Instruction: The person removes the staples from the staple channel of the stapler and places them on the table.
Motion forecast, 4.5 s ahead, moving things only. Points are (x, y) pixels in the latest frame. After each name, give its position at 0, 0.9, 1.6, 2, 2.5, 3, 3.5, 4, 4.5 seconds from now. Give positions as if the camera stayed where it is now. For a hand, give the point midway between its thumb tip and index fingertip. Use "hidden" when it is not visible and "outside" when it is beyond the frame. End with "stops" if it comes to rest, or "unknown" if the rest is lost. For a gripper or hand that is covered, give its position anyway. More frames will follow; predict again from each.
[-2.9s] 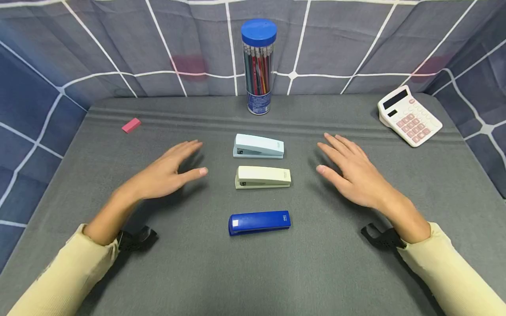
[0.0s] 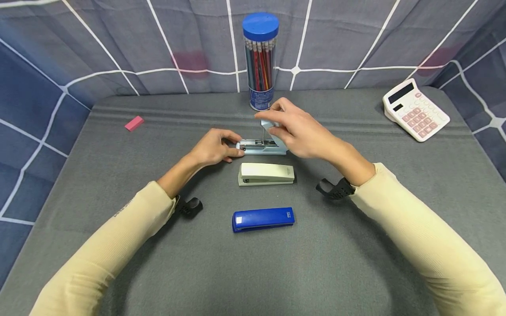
light blue stapler: (265, 146) (282, 145) (278, 146) (282, 145) stops
right hand: (260, 123) (321, 131) (279, 132) (258, 145) (253, 149) (252, 147) (252, 147) (250, 140) (240, 139)

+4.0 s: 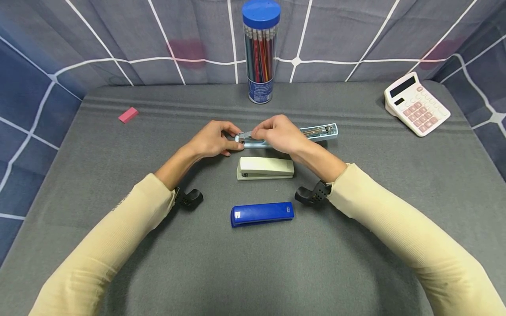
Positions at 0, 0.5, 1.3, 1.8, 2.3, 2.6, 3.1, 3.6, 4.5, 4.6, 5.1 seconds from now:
silver strip of staples: (246, 134) (242, 135) (240, 133) (242, 132) (243, 132) (243, 133) (250, 134) (272, 137) (317, 142) (325, 141) (360, 144)
right hand: (250, 134) (239, 133) (237, 135) (238, 133) (241, 133) (238, 137) (248, 136) (258, 139) (314, 143) (321, 143) (356, 145)

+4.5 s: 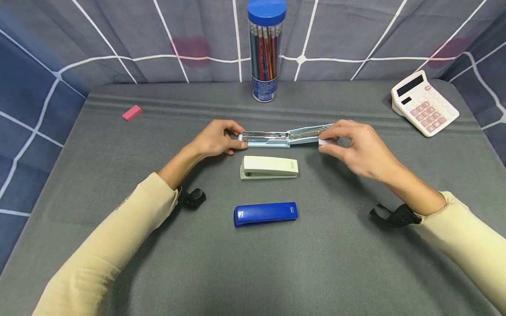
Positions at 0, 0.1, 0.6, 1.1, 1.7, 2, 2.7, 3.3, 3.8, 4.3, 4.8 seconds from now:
silver strip of staples: (323, 141) (330, 141) (366, 144) (366, 148) stops
left hand: (243, 141) (243, 140) (244, 140) (243, 141) (243, 141) (243, 140) (243, 140) (243, 140) (240, 139) (241, 173) (245, 173)
right hand: (319, 142) (327, 142) (362, 145) (363, 149) (362, 147) (363, 147) (333, 156) (289, 169) stops

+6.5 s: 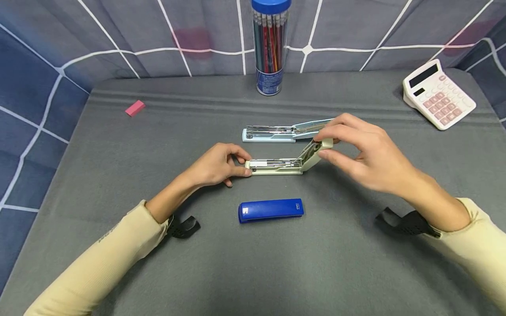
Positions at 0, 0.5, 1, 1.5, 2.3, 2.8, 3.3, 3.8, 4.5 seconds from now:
right hand: (317, 148) (345, 153) (346, 160) (308, 164) (273, 171) (266, 170) (265, 166) (259, 165) (251, 156)

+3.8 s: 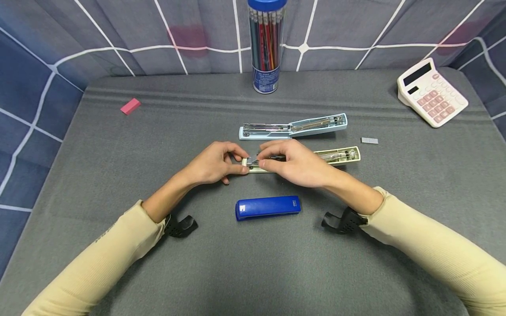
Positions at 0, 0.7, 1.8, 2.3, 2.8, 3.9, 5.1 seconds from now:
silver strip of staples: (253, 160) (251, 160) (252, 160) (256, 160) hidden (341, 147) (377, 161)
right hand: (256, 162) (248, 154) (246, 162) (257, 163) (263, 160) (334, 149) (375, 163)

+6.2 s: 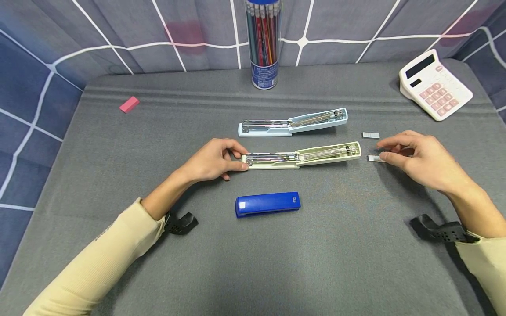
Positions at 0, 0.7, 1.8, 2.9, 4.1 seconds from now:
dark blue stapler: (267, 204) (267, 204) (269, 203) (264, 204) (247, 202)
left hand: (245, 163) (245, 163) (241, 203) (246, 211) (244, 209)
right hand: (381, 150) (309, 194) (282, 203) (252, 207) (246, 209)

